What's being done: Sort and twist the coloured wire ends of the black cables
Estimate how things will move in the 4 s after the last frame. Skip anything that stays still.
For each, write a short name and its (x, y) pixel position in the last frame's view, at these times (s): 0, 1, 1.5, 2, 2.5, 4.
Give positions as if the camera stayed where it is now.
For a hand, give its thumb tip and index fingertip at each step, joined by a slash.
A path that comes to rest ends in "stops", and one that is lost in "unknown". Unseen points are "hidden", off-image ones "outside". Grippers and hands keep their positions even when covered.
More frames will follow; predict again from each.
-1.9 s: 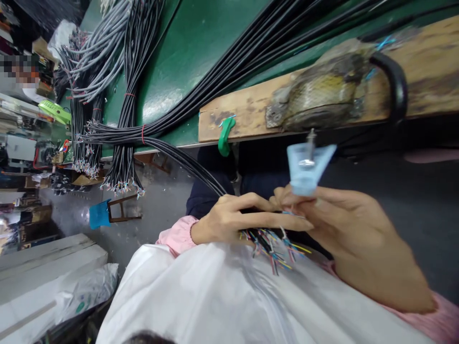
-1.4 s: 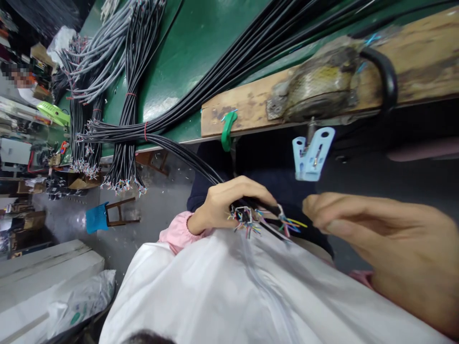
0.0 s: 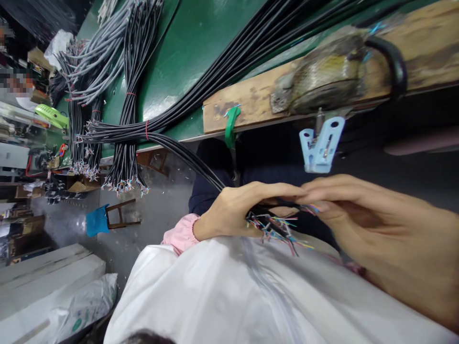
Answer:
bundle of black cables with coloured wire ends: (212, 178) (219, 172) (222, 171) (219, 174) (212, 164) (214, 175)
left hand: (286, 220)/(295, 195) (307, 224)/(310, 206) (303, 208)/(317, 191) (299, 218)/(309, 204) (284, 197)/(281, 188) (281, 220)/(293, 205)
right hand: (299, 198)/(296, 209) (342, 105)/(291, 144) (350, 105)/(296, 150) unknown

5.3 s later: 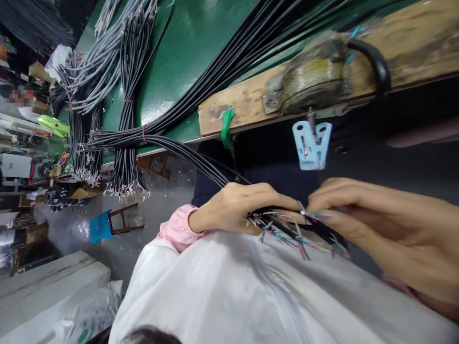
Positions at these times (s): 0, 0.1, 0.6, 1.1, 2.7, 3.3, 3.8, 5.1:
left hand: (273, 218)/(294, 204) (270, 216)/(286, 197) (270, 238)/(293, 224) (287, 214)/(289, 210) (333, 204)/(298, 196) (286, 208)/(300, 193) (288, 200)/(291, 191) (272, 222)/(287, 228)
right hand: (302, 210)/(300, 219) (286, 200)/(284, 210) (310, 189)/(305, 202) (313, 188)/(318, 190) unknown

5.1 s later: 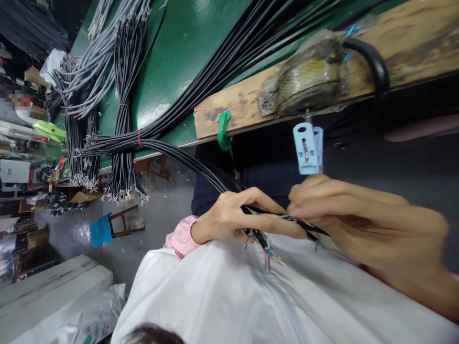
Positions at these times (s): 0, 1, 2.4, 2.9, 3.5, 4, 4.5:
bundle of black cables with coloured wire ends: (214, 181) (209, 178) (212, 167) (215, 172) (204, 179) stops
left hand: (273, 227)/(288, 233) (292, 231)/(284, 219) (329, 195)/(296, 189) (311, 216)/(302, 199) (275, 211)/(276, 199) (287, 217)/(276, 201) (287, 214)/(278, 205)
right hand: (293, 209)/(288, 222) (307, 203)/(297, 212) (319, 121)/(286, 164) (309, 186)/(313, 199) (288, 192)/(292, 205) (302, 196)/(294, 202) (289, 197)/(287, 207)

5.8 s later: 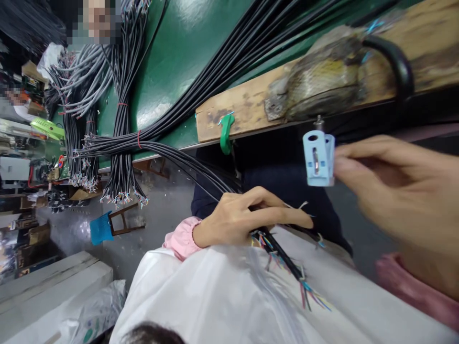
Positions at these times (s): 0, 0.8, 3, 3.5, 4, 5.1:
bundle of black cables with coloured wire ends: (217, 180) (217, 182) (215, 179) (205, 179) (209, 185) (207, 184)
left hand: (281, 220)/(307, 220) (283, 223)/(299, 215) (306, 215)/(303, 210) (265, 221)/(277, 207) (273, 224)/(287, 211) (278, 224)/(302, 201)
right hand: (316, 160)/(313, 177) (308, 190)/(284, 197) unknown

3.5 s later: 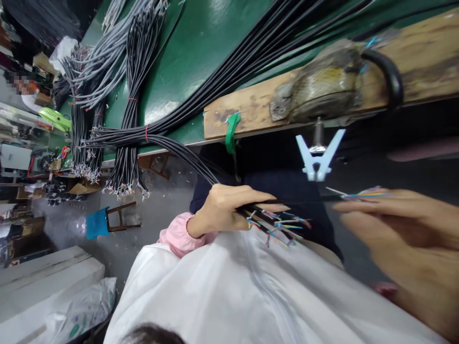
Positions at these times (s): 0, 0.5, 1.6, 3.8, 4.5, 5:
bundle of black cables with coloured wire ends: (208, 173) (212, 178) (211, 177) (215, 173) (220, 175) (219, 172)
left hand: (262, 217)/(274, 204) (269, 219)/(284, 206) (275, 216)/(299, 195) (306, 214)/(284, 198) (266, 212)/(292, 206) (291, 222)/(303, 218)
right hand: (316, 212)/(327, 215) (281, 205)/(298, 210) (290, 197)/(290, 210) (344, 148)/(324, 184) (296, 194)/(297, 206) (355, 135)/(290, 161)

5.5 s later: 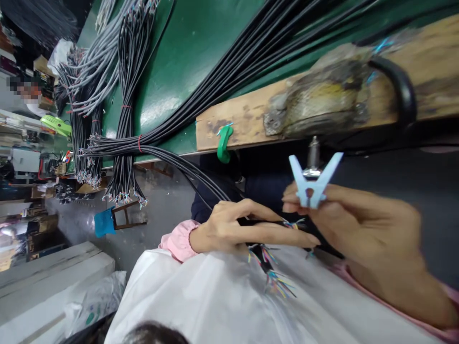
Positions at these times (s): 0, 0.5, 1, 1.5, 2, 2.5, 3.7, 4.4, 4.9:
left hand: (282, 245)/(298, 238) (283, 243)/(284, 229) (291, 254)/(281, 236) (289, 259)/(281, 226) (329, 232)/(289, 215) (295, 242)/(291, 221) (278, 227)/(269, 211) (268, 245)/(286, 239) (268, 248)/(287, 241)
right hand: (308, 203)/(287, 210) (296, 229)/(288, 239) (291, 237)/(286, 246) (323, 189)/(308, 193) (329, 157)/(286, 180) (337, 176)/(297, 199) (279, 217)/(277, 231) (273, 228)/(272, 243) (289, 228)/(277, 239)

